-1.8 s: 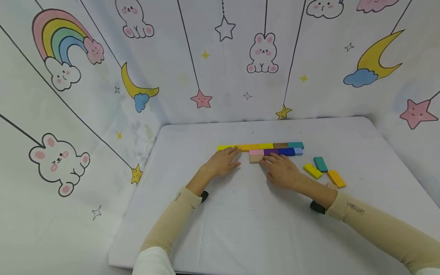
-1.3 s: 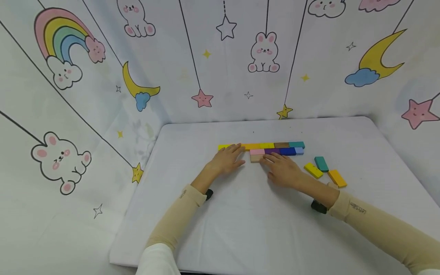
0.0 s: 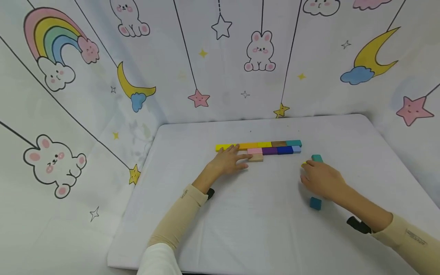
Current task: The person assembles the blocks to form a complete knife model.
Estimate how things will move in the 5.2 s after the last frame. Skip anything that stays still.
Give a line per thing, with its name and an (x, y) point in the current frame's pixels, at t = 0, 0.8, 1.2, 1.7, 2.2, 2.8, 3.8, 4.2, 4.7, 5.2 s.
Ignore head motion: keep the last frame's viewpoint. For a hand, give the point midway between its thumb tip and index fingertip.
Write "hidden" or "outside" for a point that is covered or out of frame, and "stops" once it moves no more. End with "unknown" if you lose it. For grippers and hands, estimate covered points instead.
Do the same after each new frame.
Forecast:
yellow rectangular block: (307, 168) (308, 166) (301, 164) (290, 161) (283, 161) (275, 159) (269, 158) stops
right hand: (304, 173) (306, 179) (299, 176) (289, 173) (283, 172) (276, 170) (270, 168) (270, 168) (272, 167) (289, 162)

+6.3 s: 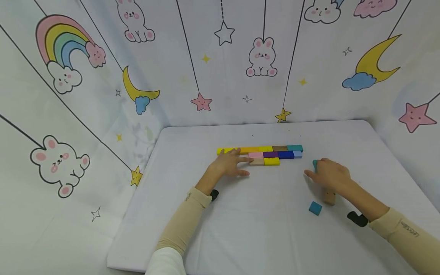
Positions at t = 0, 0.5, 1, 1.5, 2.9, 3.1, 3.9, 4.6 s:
teal rectangular block: (316, 165) (312, 165) (307, 166) (296, 165) (287, 162) stops
right hand: (315, 177) (311, 168) (304, 170) (296, 171) (285, 170) stops

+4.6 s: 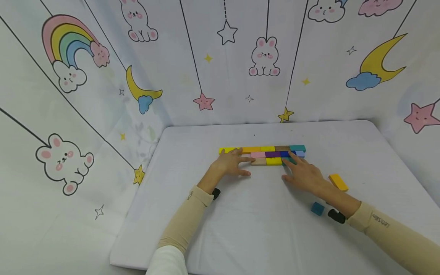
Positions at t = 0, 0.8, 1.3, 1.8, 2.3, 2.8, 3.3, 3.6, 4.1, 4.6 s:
orange rectangular block: (338, 182) (338, 182) (338, 182) (338, 182) (337, 179) (336, 179) (336, 179) (336, 177) (324, 173) (315, 173)
right hand: (285, 169) (288, 169) (300, 175) (314, 185) (324, 192) (329, 197) (327, 196) (325, 191) (316, 188) (309, 187)

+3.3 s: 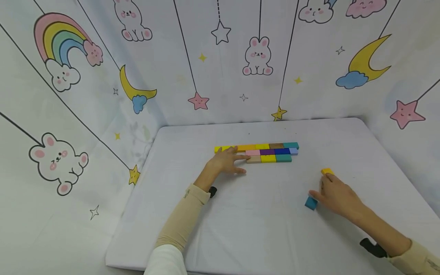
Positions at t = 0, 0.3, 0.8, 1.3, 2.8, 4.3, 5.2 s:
orange rectangular block: (328, 173) (328, 172) (316, 168) (307, 168) (274, 170) (259, 167) (252, 166)
right hand: (320, 191) (317, 186) (309, 183) (302, 183) (274, 183) (260, 180) (255, 178)

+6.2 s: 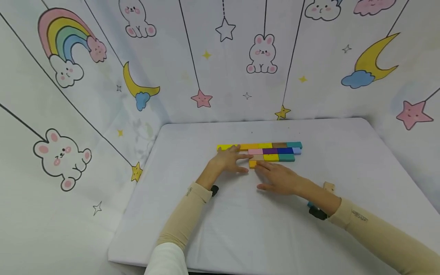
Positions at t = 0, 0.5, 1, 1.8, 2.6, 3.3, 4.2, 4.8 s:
plain wooden rectangular block: (329, 187) hidden hidden hidden (329, 190) (322, 186) (304, 179) (292, 176)
right hand: (259, 178) (280, 173) (301, 175) (324, 189) (335, 199) (334, 197) (313, 189) (301, 186)

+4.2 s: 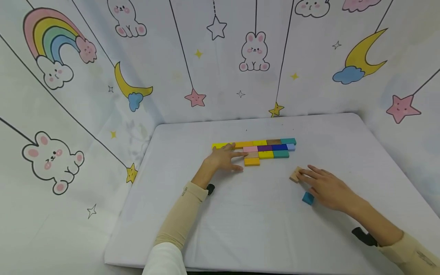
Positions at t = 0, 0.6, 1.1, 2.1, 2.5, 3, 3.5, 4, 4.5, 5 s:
plain wooden rectangular block: (298, 175) (286, 172) (283, 171) (275, 168) (271, 166) (267, 164) (266, 161) stops
right hand: (307, 185) (296, 182) (290, 181) (281, 179) (277, 177) (271, 175) (267, 171) (267, 170) (266, 170) (270, 170)

